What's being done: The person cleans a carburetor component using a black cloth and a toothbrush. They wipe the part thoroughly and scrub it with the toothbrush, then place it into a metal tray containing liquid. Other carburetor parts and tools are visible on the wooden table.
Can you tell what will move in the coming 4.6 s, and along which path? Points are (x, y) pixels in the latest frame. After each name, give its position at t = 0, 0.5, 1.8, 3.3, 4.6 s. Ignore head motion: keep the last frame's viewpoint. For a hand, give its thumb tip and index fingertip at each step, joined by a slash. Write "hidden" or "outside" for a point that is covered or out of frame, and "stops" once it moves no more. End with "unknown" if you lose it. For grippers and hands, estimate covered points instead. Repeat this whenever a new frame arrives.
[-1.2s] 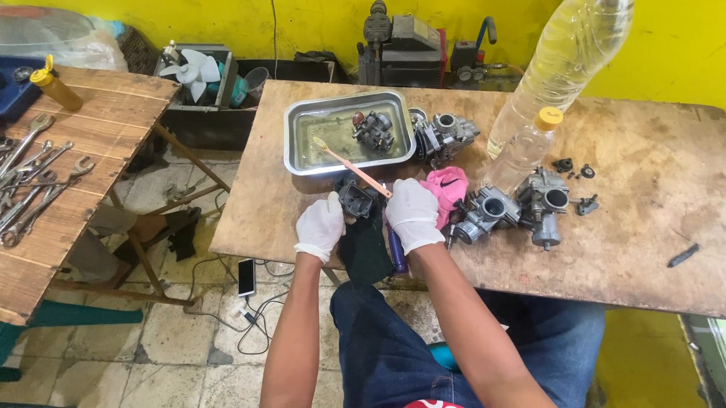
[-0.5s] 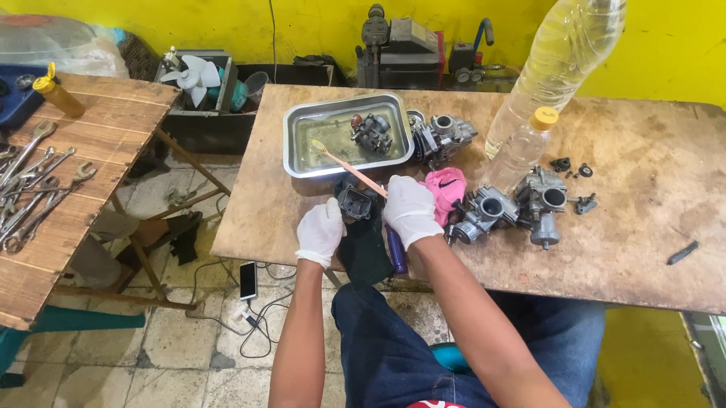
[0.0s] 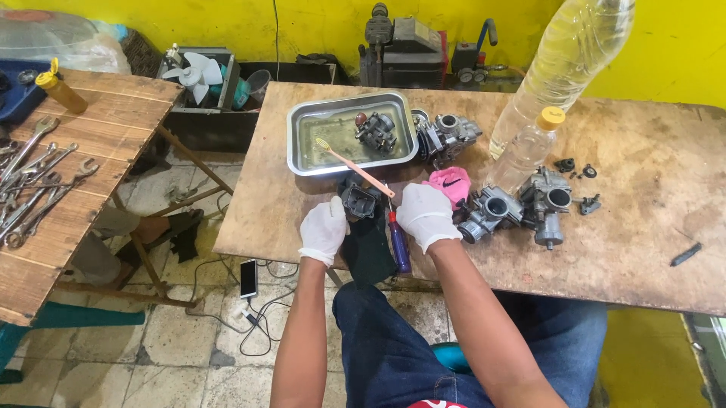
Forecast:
small dark carburetor component: (360, 202) (360, 201) (360, 204) (368, 211) (376, 212)
screwdriver with purple and red handle: (397, 236) (397, 236) (399, 224) (419, 221) (419, 221)
left hand: (335, 196)/(343, 225) (334, 196)/(344, 227) (334, 196)/(346, 228) (348, 218)/(352, 209) (371, 240)/(352, 194)
right hand: (402, 208)/(409, 204) (393, 209)/(403, 204) (389, 257)/(379, 239) (379, 224)/(375, 213) (387, 227)/(383, 221)

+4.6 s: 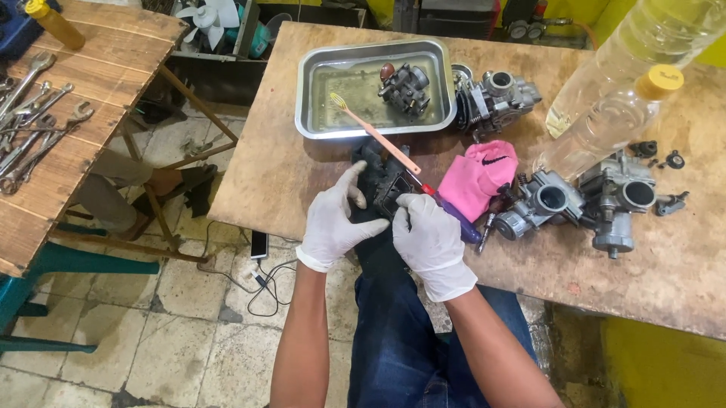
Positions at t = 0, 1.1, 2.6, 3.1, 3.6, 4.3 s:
left hand: (384, 224)/(366, 167) (384, 219)/(379, 186) stops

